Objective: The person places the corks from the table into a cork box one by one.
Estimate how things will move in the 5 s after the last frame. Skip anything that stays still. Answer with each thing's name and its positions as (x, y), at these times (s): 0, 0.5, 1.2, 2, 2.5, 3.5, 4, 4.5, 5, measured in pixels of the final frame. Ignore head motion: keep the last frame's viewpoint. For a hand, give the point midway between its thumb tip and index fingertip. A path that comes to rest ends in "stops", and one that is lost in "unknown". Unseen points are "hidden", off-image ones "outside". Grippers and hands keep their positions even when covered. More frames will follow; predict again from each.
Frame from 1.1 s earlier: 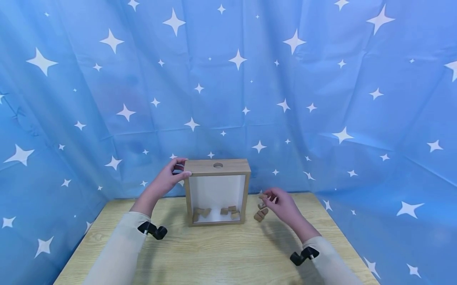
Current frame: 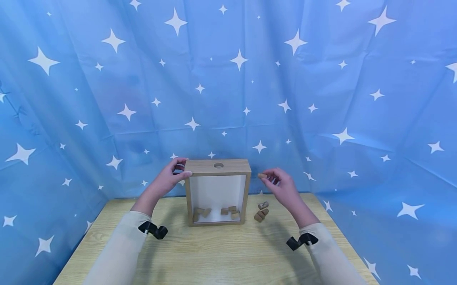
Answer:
tan cork: (262, 176) (260, 169) (243, 161) (226, 160) (220, 163) (209, 214) stops
right hand: (267, 178) (265, 170) (250, 161) (232, 160) (226, 162) (239, 164) (261, 172) (271, 190) (268, 208)

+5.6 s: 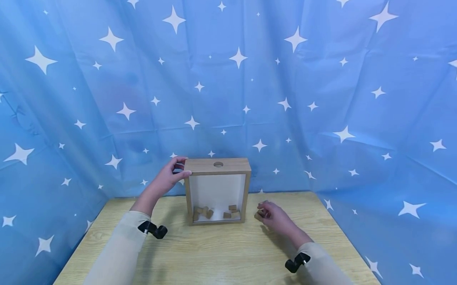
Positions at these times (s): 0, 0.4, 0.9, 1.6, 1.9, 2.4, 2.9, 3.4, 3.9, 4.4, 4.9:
tan cork: (261, 213) (260, 212) (259, 212) (260, 212) (259, 208) (262, 197) (264, 183) (264, 174) (259, 165) (247, 159) (236, 159)
right hand: (265, 215) (264, 217) (264, 218) (264, 214) (265, 209) (268, 196) (271, 183) (270, 174) (264, 164) (252, 158) (241, 159)

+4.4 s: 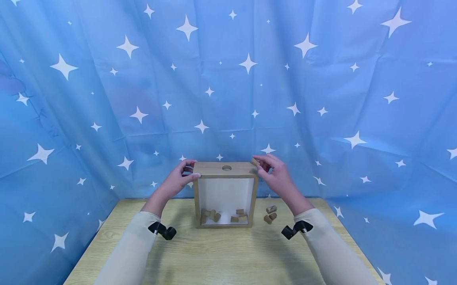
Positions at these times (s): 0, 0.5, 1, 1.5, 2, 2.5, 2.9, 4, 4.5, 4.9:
tan cork: (256, 163) (244, 162) (233, 164) (228, 167) (221, 220) stops
right hand: (261, 162) (249, 162) (241, 164) (237, 165) (252, 163) (275, 177) (276, 196) (272, 216) stops

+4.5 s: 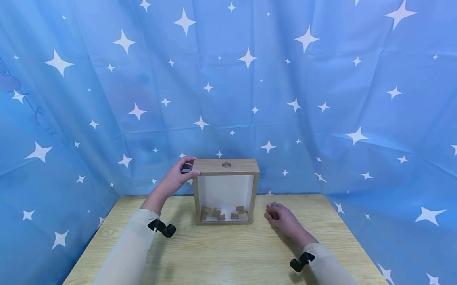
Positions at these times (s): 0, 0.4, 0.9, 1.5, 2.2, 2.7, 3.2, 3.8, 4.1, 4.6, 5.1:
tan cork: (268, 215) (268, 213) (270, 210) (269, 205) (269, 195) (271, 184) (268, 170) (255, 161) (246, 160) (239, 160) (231, 162)
right hand: (274, 216) (273, 214) (275, 213) (275, 207) (277, 195) (279, 186) (277, 173) (264, 162) (256, 162) (247, 161) (241, 161)

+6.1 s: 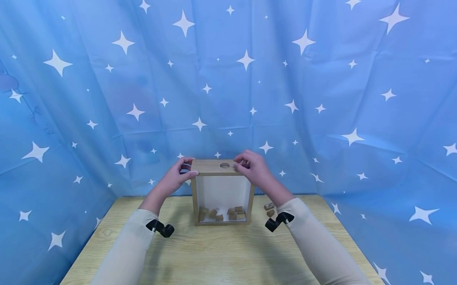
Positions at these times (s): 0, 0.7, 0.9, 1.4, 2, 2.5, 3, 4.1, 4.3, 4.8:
tan cork: (271, 213) (271, 213) (271, 213) (271, 213) (271, 213) (271, 212) (271, 211) (270, 206) (269, 204) (269, 194)
right hand: (240, 164) (271, 172) (274, 180) (276, 199) (274, 213) (275, 214) (274, 215) (270, 207) (270, 205) (271, 195)

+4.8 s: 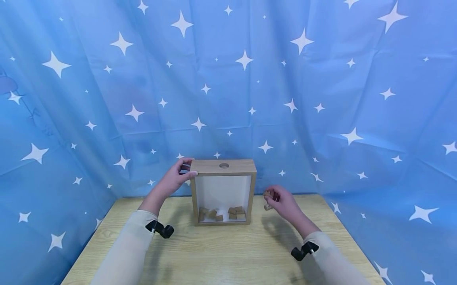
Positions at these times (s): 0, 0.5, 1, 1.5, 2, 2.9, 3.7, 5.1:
tan cork: (268, 194) (269, 181) (270, 173) (264, 166) (251, 162) (228, 162) (231, 203) hidden
right hand: (270, 195) (272, 183) (274, 174) (270, 165) (259, 162) (235, 162) (232, 163) (277, 182)

